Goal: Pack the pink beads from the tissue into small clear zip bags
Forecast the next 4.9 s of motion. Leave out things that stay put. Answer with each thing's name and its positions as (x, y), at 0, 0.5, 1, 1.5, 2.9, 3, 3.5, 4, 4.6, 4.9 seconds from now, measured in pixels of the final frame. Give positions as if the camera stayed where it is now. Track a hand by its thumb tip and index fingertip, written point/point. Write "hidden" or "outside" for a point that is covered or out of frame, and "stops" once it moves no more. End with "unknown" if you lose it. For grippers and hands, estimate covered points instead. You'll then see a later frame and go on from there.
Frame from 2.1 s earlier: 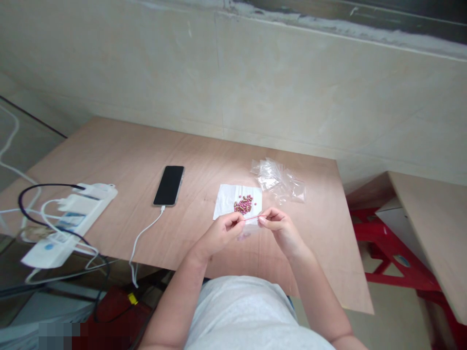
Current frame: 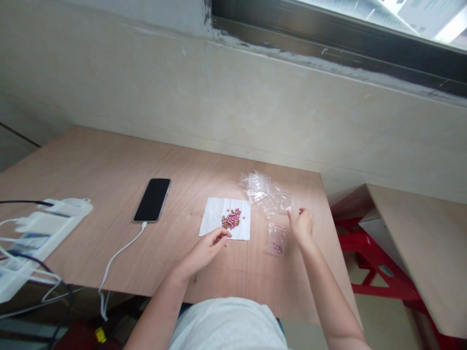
small clear zip bag: (282, 202) (283, 213) (236, 235) (230, 256) (230, 250) (231, 253) (228, 250) (224, 239) (222, 234) (221, 230)
left hand: (229, 238)/(233, 238) (230, 235)/(235, 230) (232, 243)/(232, 246) (235, 254)/(232, 259) (230, 256)/(240, 240) (227, 253)/(238, 242) (222, 250)/(237, 236) (226, 247)/(230, 229) (227, 241)/(229, 225) (225, 239)/(227, 225)
right hand: (289, 211)/(296, 209) (286, 213)/(286, 208) (241, 241)/(247, 243) (232, 250)/(236, 259) (236, 253)/(234, 261) (237, 253)/(238, 264) (235, 255)/(239, 263) (246, 217)/(244, 221) (230, 230)/(229, 229) (240, 211)/(239, 208)

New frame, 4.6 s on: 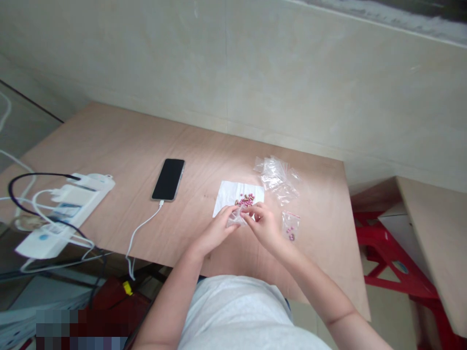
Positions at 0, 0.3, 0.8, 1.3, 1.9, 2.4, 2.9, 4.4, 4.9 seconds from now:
small clear zip bag: (236, 218) (235, 214) (233, 214) (234, 212) (231, 212) (234, 212) (233, 210) stops
left hand: (240, 224)/(242, 209) (238, 222)/(241, 209) (235, 220)/(238, 208) (237, 219)/(239, 207) (240, 216)/(238, 206) (243, 217)/(240, 203) (238, 221)/(231, 202) (236, 216)/(234, 201) (237, 215)/(235, 201)
right hand: (244, 214)/(243, 213) (254, 196)/(252, 193) (253, 195)/(252, 196) (256, 194)/(256, 196) (256, 196)/(253, 196) (252, 196)/(251, 195) (255, 196)/(254, 196) (252, 196)/(249, 196) (240, 206)/(237, 204)

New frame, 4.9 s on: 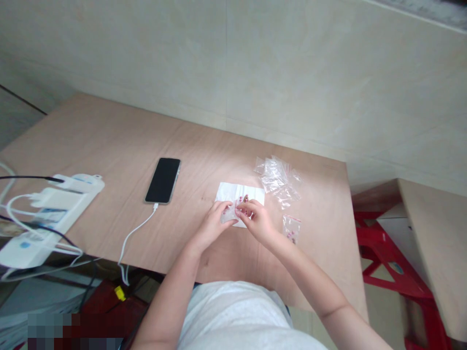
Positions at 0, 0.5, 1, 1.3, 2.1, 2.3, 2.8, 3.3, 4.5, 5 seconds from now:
small clear zip bag: (231, 212) (230, 213) (231, 212) (231, 211) (231, 213) (231, 213) (233, 215) (235, 220) (243, 219) (244, 218)
left hand: (237, 221)/(234, 206) (235, 222)/(233, 206) (237, 220)/(234, 205) (237, 221)/(233, 204) (236, 220)/(235, 207) (235, 221)/(233, 208) (239, 223)/(239, 210) (241, 227)/(240, 212) (244, 234)/(240, 215) (244, 232)/(239, 215)
right hand: (240, 212)/(238, 210) (250, 197)/(247, 198) (243, 209)/(240, 209) (252, 199)/(252, 202) (252, 201)/(252, 203) (257, 200)/(256, 202) (242, 212)/(241, 212) (244, 218)/(241, 218) (256, 229)/(254, 226) (256, 230)/(256, 225)

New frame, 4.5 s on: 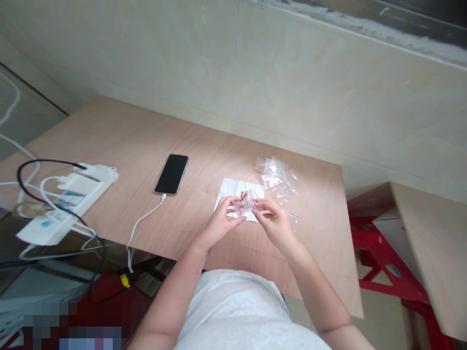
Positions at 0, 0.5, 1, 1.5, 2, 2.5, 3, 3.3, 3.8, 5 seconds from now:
small clear zip bag: (244, 204) (245, 204) (245, 204) (246, 204) (238, 214) (239, 218) (245, 220) (248, 220) (247, 226) (247, 229)
left hand: (244, 218)/(241, 201) (244, 217)/(240, 202) (241, 217)/(240, 201) (241, 216)/(239, 202) (232, 211)/(235, 200) (237, 213)/(238, 215) (244, 211)/(245, 214) (245, 214)/(244, 220) (247, 216)/(243, 226) (250, 217)/(243, 226)
right hand: (255, 211)/(253, 209) (255, 212)/(255, 210) (255, 212)/(256, 209) (256, 211)/(258, 207) (248, 220)/(242, 207) (248, 214)/(249, 216) (250, 214)/(249, 213) (256, 213)/(255, 214) stops

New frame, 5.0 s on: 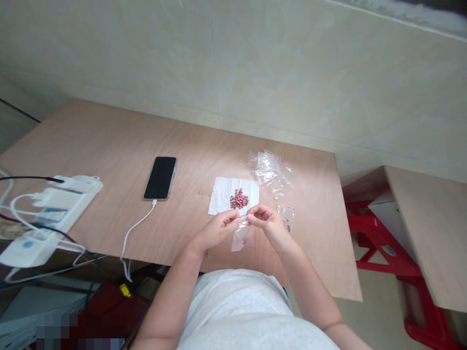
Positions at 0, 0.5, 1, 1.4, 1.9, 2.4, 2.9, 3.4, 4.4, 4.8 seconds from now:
small clear zip bag: (242, 232) (244, 233) (246, 224) (244, 216) (242, 218) (243, 222) (246, 226) (251, 227) (285, 223) (285, 223)
small clear zip bag: hidden hidden hidden hidden hidden hidden (280, 186) (280, 186) (277, 188) (272, 208)
left hand: (243, 220)/(237, 229) (247, 220)/(244, 229) (237, 216)/(238, 219) (234, 214)/(236, 217) (234, 215)/(236, 219) (246, 218)/(245, 227) (238, 219)/(237, 223) (240, 223)/(239, 226) (229, 221)/(232, 229) (239, 220)/(242, 227)
right hand: (249, 218)/(250, 217) (243, 219)/(247, 219) (256, 211)/(256, 211) (256, 211)/(254, 211) (251, 214)/(251, 212) (247, 217)/(247, 218) (250, 215)/(252, 217) (259, 216)/(263, 222) (283, 192)/(283, 193) (275, 211)/(269, 209)

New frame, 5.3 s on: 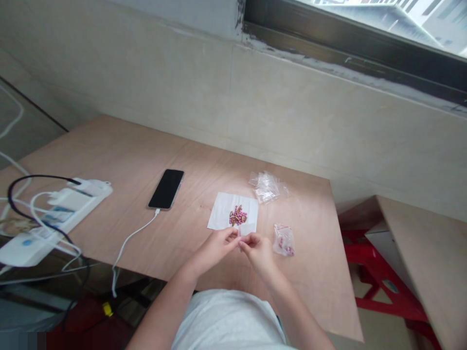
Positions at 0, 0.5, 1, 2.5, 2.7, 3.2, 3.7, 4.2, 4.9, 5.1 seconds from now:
small clear zip bag: (240, 235) (239, 246) (239, 245) (237, 242) (238, 242) (224, 227) (225, 225) (228, 223) stops
left hand: (243, 240)/(244, 241) (242, 242)/(244, 250) (242, 242)/(243, 245) (233, 240)/(238, 236) (236, 240)/(243, 235) (225, 234)/(229, 224) (225, 231)/(231, 221) (227, 231)/(232, 220) (230, 228)/(233, 217) (230, 229)/(233, 217)
right hand: (238, 242)/(239, 245) (237, 244)/(242, 251) (241, 242)/(244, 249) (245, 244)/(245, 245) (244, 242)/(246, 244) (249, 218)/(252, 222) (246, 218)/(246, 220) (254, 222)/(250, 220) (248, 221)/(249, 219) (249, 223)/(247, 221)

